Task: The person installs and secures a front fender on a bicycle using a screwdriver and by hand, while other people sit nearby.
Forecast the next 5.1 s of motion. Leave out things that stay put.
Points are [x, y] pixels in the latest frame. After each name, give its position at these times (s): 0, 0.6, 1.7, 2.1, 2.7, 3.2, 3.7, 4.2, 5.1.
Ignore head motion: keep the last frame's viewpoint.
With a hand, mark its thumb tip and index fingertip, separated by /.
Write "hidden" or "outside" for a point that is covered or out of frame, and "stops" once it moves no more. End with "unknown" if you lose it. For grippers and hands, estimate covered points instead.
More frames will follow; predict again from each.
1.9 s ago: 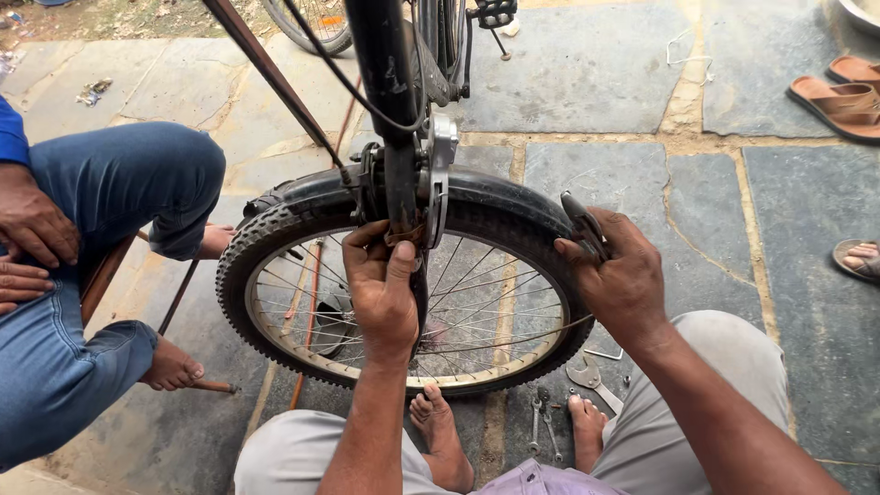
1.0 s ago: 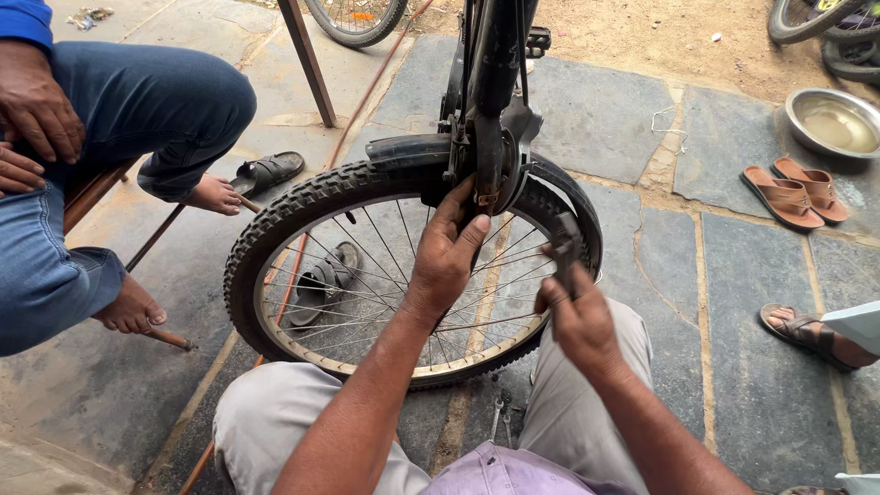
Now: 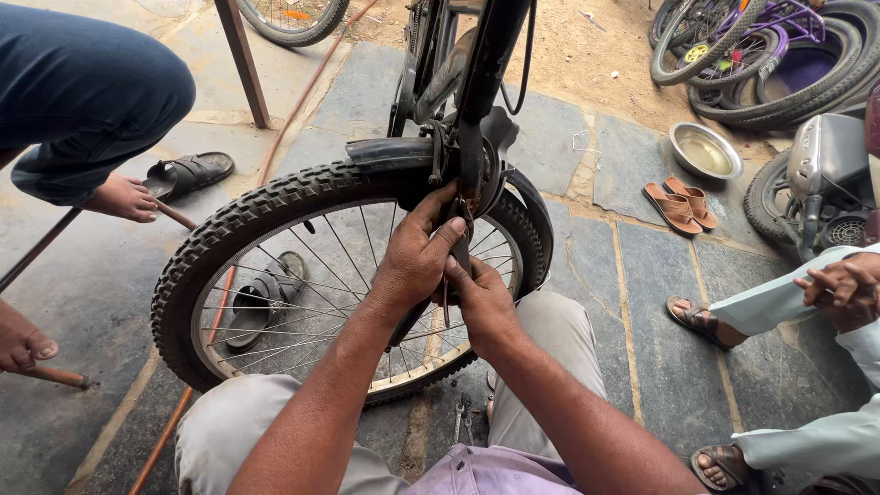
metal pliers: [459, 256] [460, 247] [449, 248] [441, 257] [459, 261] [457, 261] [461, 253] stops
left hand: [459, 220]/[456, 186] [467, 225]/[472, 190] [471, 224]/[464, 192] [466, 223]/[461, 197] [472, 230]/[464, 196] [477, 231]/[467, 186] [480, 234]/[466, 189] [479, 236]/[464, 192] [478, 232]/[472, 193]
right hand: [447, 255]/[432, 270] [442, 254]/[428, 280] [445, 264]/[438, 270] [441, 266]/[433, 268] [452, 277]/[446, 295] [446, 273]/[430, 275] [447, 265]/[429, 275] [444, 261]/[424, 275] [441, 258]/[429, 270]

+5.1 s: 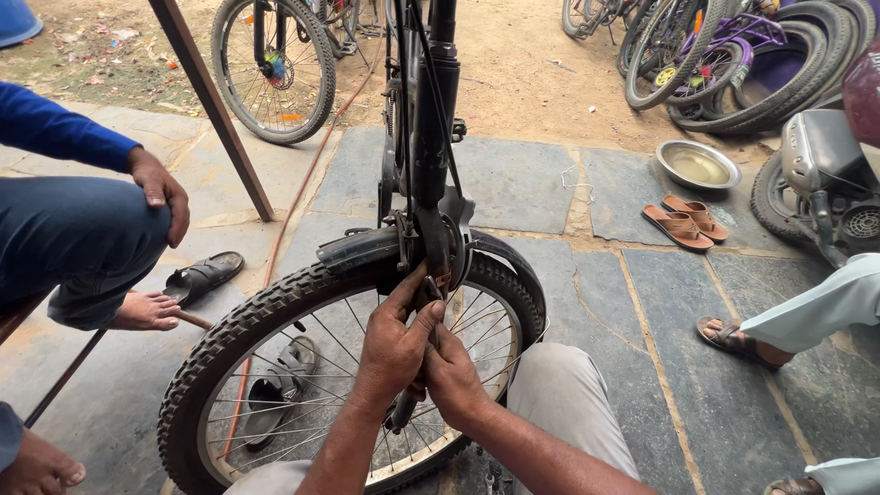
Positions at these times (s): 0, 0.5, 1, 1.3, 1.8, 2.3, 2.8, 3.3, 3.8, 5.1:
metal pliers: [435, 319] [430, 318] [473, 363] hidden hidden hidden hidden hidden hidden hidden
black bicycle: [432, 234] [428, 228] [425, 223] [420, 229] [417, 223] [423, 226] [424, 227] [424, 229] [420, 232] [417, 230]
left hand: [442, 303]/[432, 266] [442, 289]/[431, 266] [431, 269]/[423, 280] [426, 275]/[419, 286] [424, 274]/[416, 279] [426, 276]/[414, 281] [425, 274]/[417, 283] [423, 288]/[406, 281] [429, 287]/[413, 277] [422, 274]/[421, 269]
right hand: [418, 331]/[410, 344] [414, 331]/[408, 338] [479, 384]/[482, 383] [465, 405]/[473, 400] [451, 267]/[452, 258] [440, 269]/[417, 271] [443, 272]/[419, 272] [441, 272]/[421, 273] [434, 274]/[419, 277] [430, 273]/[426, 264]

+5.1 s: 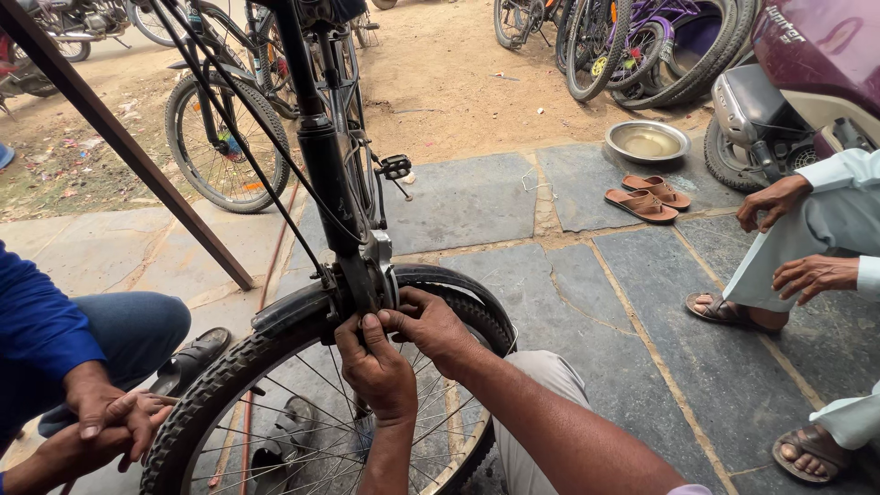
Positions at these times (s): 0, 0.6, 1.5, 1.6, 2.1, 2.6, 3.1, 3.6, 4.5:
left hand: [369, 317]/[369, 312] [366, 318]/[368, 309] [368, 317]/[361, 310] [369, 318]/[360, 310] [369, 319]/[362, 309] [375, 323]/[365, 320] [374, 321]/[367, 326] [370, 320]/[366, 325] [351, 330]/[346, 333]
right hand: [378, 313]/[379, 304] [377, 314]/[379, 303] [377, 312]/[380, 308] [379, 313]/[380, 309] [380, 312]/[383, 308] [529, 226]/[454, 218] [441, 296]/[440, 285] [458, 339]/[454, 317] [538, 435]/[534, 414]

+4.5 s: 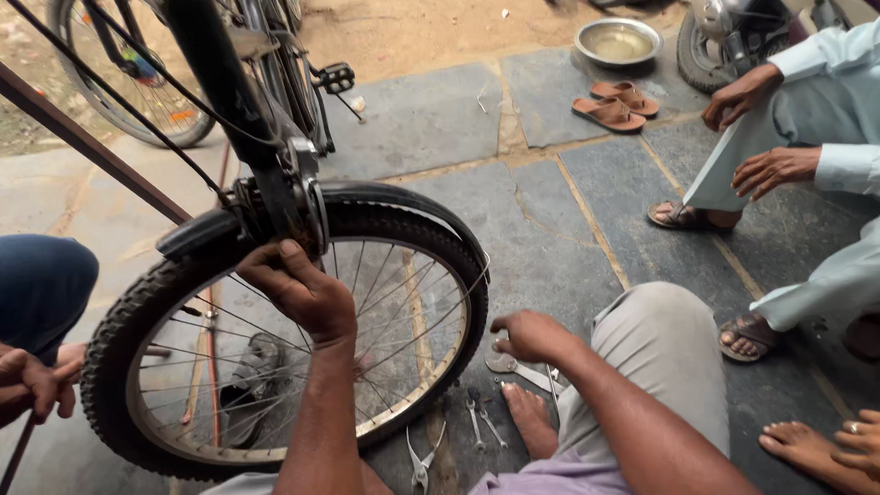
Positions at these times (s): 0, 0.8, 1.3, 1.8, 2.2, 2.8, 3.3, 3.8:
black bicycle: [278, 199] [282, 248] [315, 261] [260, 198] [255, 178] [264, 190] [260, 187] [266, 182]
left hand: [285, 248]/[281, 252] [276, 281]/[267, 263] [285, 273]/[281, 266] [263, 256]/[264, 267] [263, 240]/[258, 244] [277, 232]/[279, 245] [278, 240]/[282, 249] [277, 239]/[282, 240]
right hand: [495, 348]/[493, 329] [483, 433]/[483, 432] [461, 448]/[462, 450] [494, 481]/[510, 471] [469, 428]/[466, 433] [297, 283]/[290, 272] [298, 253]/[289, 235] [293, 245]/[286, 237]

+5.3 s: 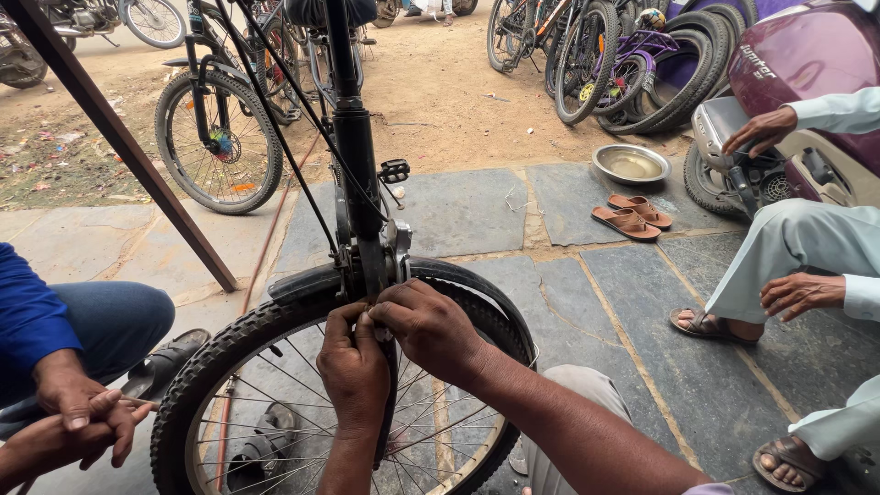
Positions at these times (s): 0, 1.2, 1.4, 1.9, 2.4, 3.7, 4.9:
left hand: [366, 314]/[370, 311] [369, 314]/[370, 308] [370, 312]/[370, 309] [367, 311]/[370, 314] [364, 317]/[368, 322] [367, 326]/[368, 318] [430, 475]/[432, 452]

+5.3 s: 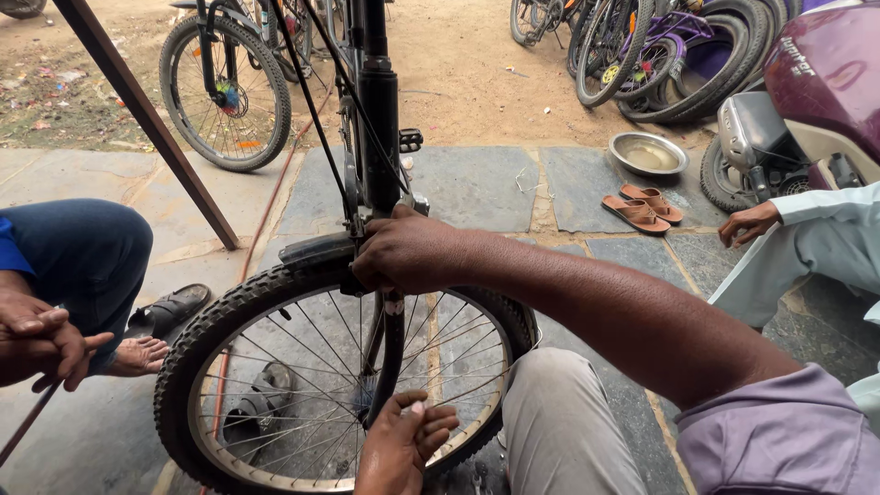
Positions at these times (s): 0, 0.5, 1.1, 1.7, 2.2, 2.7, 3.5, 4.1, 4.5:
left hand: [416, 402]/[423, 399] [347, 295]/[351, 284] [364, 276]/[366, 273] [367, 279]/[366, 272] [364, 277]/[370, 272] [368, 280]/[370, 273] [365, 280]/[369, 277] [363, 283]/[364, 280] [363, 285]/[371, 277]
right hand: [380, 290]/[381, 288] [377, 289]/[378, 286] [371, 284]/[352, 255] [378, 288]/[365, 265] [385, 287]/[374, 270] [385, 287]/[375, 272] [384, 289]/[370, 272] [381, 290]/[373, 278] [381, 293]/[372, 280]

